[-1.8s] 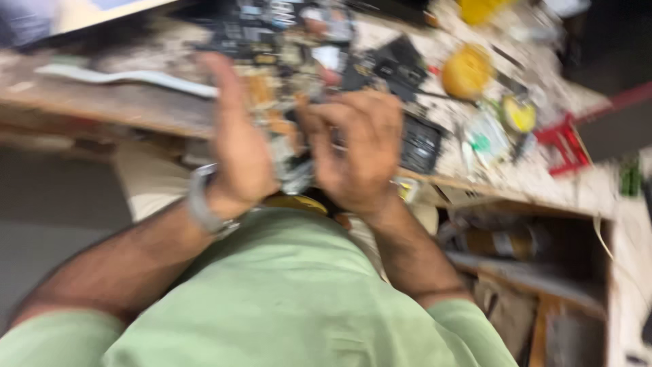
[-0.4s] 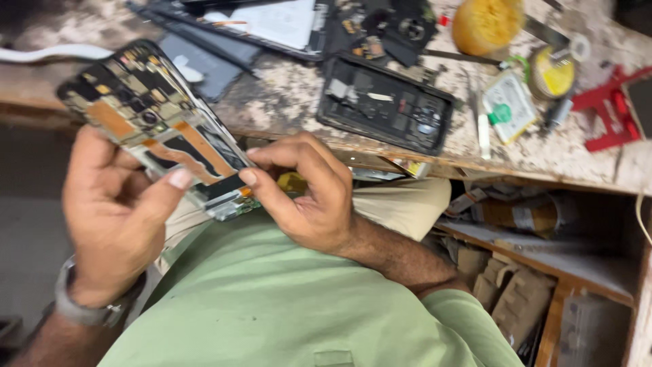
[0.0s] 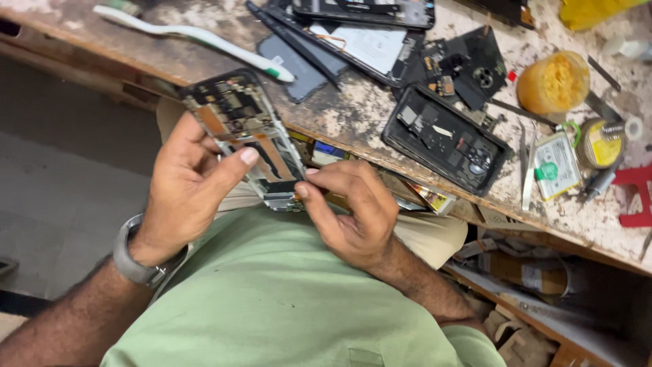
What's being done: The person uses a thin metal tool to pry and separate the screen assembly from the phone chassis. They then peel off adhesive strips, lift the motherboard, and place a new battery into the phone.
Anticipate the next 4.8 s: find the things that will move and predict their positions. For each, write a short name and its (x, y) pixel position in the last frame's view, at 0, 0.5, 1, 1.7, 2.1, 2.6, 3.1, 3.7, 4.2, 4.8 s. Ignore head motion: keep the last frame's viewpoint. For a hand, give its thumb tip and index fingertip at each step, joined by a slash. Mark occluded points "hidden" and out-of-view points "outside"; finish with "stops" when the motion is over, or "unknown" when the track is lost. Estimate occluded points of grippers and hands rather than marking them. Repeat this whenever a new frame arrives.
opened phone chassis with orange flex cables: (248, 140) (267, 130) (275, 129) (285, 119) (288, 117) (287, 111) (286, 113) (291, 118) (298, 114) (291, 115)
translucent adhesive film: (267, 163) (278, 149) (280, 146) (291, 142) (289, 143) (292, 140) (285, 144) (290, 145) (298, 144) (289, 145)
left hand: (249, 154)/(245, 112) (251, 156)/(253, 106) (210, 98)/(308, 101) (210, 109)/(322, 108) (218, 94)/(324, 106) (214, 97)/(321, 105) (223, 121)/(324, 112) (236, 125)/(324, 111) (245, 124)/(332, 112) (241, 130)/(328, 111)
right hand: (300, 185)/(316, 177) (332, 157)/(343, 143) (340, 163)/(357, 156) (302, 181)/(308, 175) (297, 171)/(304, 166) (300, 174)/(309, 171) (290, 160)/(299, 153) (301, 152)/(309, 154) (309, 149)/(318, 149) (298, 153)/(308, 150)

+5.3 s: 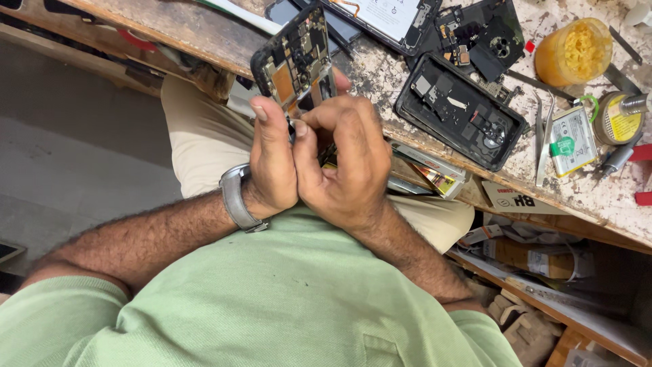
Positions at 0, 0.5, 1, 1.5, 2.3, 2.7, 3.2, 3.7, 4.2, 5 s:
opened phone chassis with orange flex cables: (298, 84) (287, 80) (294, 83) (303, 68) (355, 72) (354, 68) (347, 77) (341, 89) (329, 92) (295, 87)
translucent adhesive film: (297, 117) (293, 119) (297, 117) (312, 103) (344, 97) (340, 101) (327, 103) (329, 113) (324, 127) (313, 118)
left hand: (257, 108)/(330, 83) (242, 100)/(326, 77) (255, 118)/(324, 80) (245, 84)/(329, 59) (306, 106)/(285, 19) (324, 106)/(298, 4) (304, 94)/(286, 26) (246, 60)/(344, 71) (268, 66)/(366, 69) (245, 154)/(330, 50)
right hand: (306, 121)/(312, 118) (297, 134)/(308, 104) (305, 116)/(318, 118) (328, 108)/(340, 110) (357, 118)/(366, 111) (327, 131)/(362, 107) (333, 110)/(344, 116) (333, 119)/(346, 122) (329, 129)/(352, 123) (325, 113)/(338, 124)

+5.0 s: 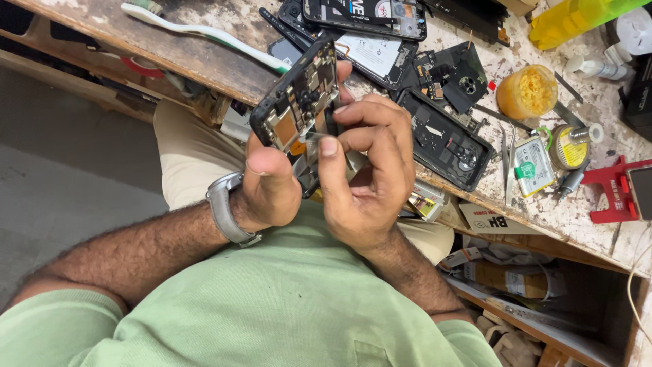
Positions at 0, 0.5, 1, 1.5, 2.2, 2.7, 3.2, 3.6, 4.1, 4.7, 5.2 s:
opened phone chassis with orange flex cables: (303, 114) (294, 109) (285, 106) (285, 90) (285, 81) (288, 81) (282, 76) (290, 79) (294, 84) (297, 83) (303, 81)
translucent adhesive film: (316, 141) (308, 141) (293, 146) (304, 115) (293, 118) (296, 117) (295, 116) (299, 123) (303, 124) (307, 120) (309, 117)
left hand: (262, 169)/(330, 85) (248, 152)/(322, 72) (221, 146)/(317, 63) (217, 94)/(310, 51) (219, 79)/(314, 58) (225, 91)/(313, 52) (219, 99)/(306, 44) (233, 104)/(316, 43) (239, 101)/(320, 51) (237, 93)/(326, 44) (244, 92)/(329, 47)
right hand: (327, 137)/(338, 146) (320, 143)/(331, 153) (303, 161)/(308, 149) (316, 156)/(329, 104) (303, 156)/(308, 140) (332, 127)/(335, 124) (309, 151)/(319, 128) (309, 155)/(313, 143) (312, 148)/(316, 141) (322, 145)/(325, 139) (326, 144)/(325, 133)

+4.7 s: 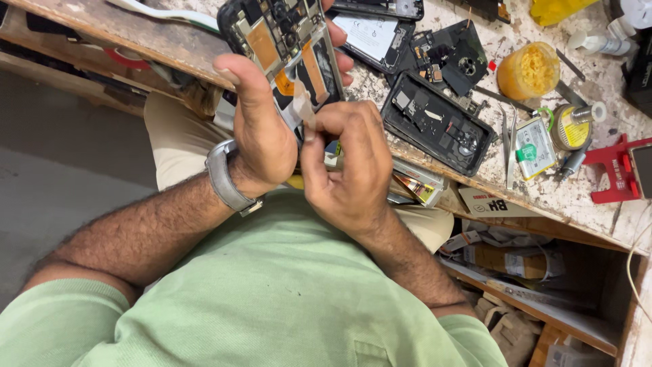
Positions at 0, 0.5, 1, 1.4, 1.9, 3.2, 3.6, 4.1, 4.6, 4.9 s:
opened phone chassis with orange flex cables: (287, 63) (293, 60) (285, 66) (280, 60) (283, 66) (284, 67) (285, 77) (291, 70) (301, 78) (302, 80)
translucent adhesive film: (301, 104) (302, 100) (313, 86) (300, 95) (313, 91) (303, 93) (297, 105) (307, 97) (309, 97) (312, 102)
left hand: (222, 75)/(318, 20) (229, 73)/(321, 23) (203, 50)/(315, 28) (195, 59)/(310, 16) (213, 62)/(312, 22) (216, 54)/(315, 26) (207, 48)/(317, 37) (212, 31)/(326, 28) (237, 34)/(332, 40) (250, 45)/(334, 39)
right hand: (317, 131)/(320, 123) (321, 129)/(320, 117) (341, 106)/(348, 92) (307, 157)/(322, 117) (331, 114)/(340, 116) (331, 123)/(338, 117) (364, 107)/(370, 96) (335, 123)/(336, 114) (341, 116)/(334, 103) (340, 117)/(332, 102)

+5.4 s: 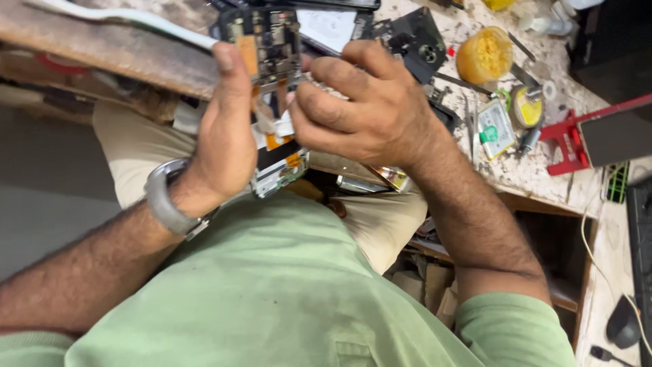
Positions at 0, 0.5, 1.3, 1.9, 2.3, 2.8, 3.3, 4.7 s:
opened phone chassis with orange flex cables: (267, 102) (238, 84) (262, 115) (280, 79) (274, 73) (264, 66) (294, 103) (299, 122)
translucent adhesive film: (273, 120) (274, 126) (293, 137) (303, 117) (297, 110) (288, 107) (299, 119) (311, 79)
left hand: (216, 49)/(302, 61) (157, 132)/(266, 25) (216, 186)/(283, 57) (239, 146)/(318, 42) (229, 130)/(310, 34) (189, 67)/(294, 34) (219, 16)/(325, 43) (235, 45)/(338, 88)
right hand: (312, 101)/(296, 105) (324, 122)/(316, 134) (321, 117)/(321, 124) (315, 117)/(321, 116) (298, 128)/(311, 128) (338, 124)/(359, 81) (307, 113)/(336, 109) (329, 75)/(346, 88)

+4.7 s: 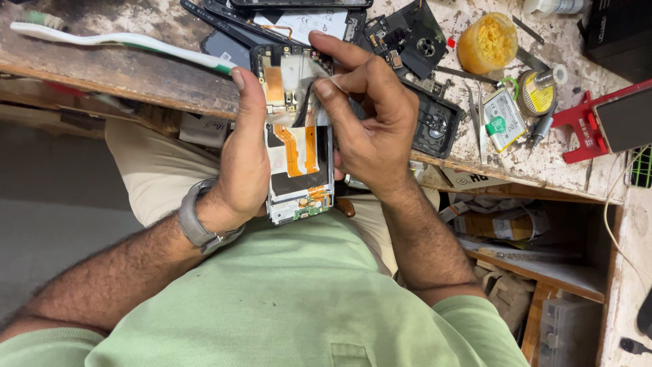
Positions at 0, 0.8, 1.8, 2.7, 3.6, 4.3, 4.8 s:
opened phone chassis with orange flex cables: (295, 133) (286, 131) (294, 96) (319, 100) (310, 102) (325, 94) (338, 100)
translucent adhesive film: (304, 90) (445, 111) hidden hidden hidden hidden hidden
white phone battery with green tab: (502, 119) (502, 119) (495, 122) (564, 107) (473, 139) (449, 140) (444, 133)
left hand: (227, 66)/(332, 96) (212, 64)/(326, 100) (279, 71)/(292, 47) (311, 127)/(321, 72) (327, 108)/(302, 51) (311, 107)/(304, 64) (317, 130)/(320, 74)
right hand: (322, 85)/(339, 96) (467, 123)/(496, 129) (498, 137)/(526, 119) (570, 111)/(605, 75) (493, 133)/(494, 121) (460, 139)/(508, 98) (466, 131)/(484, 106)

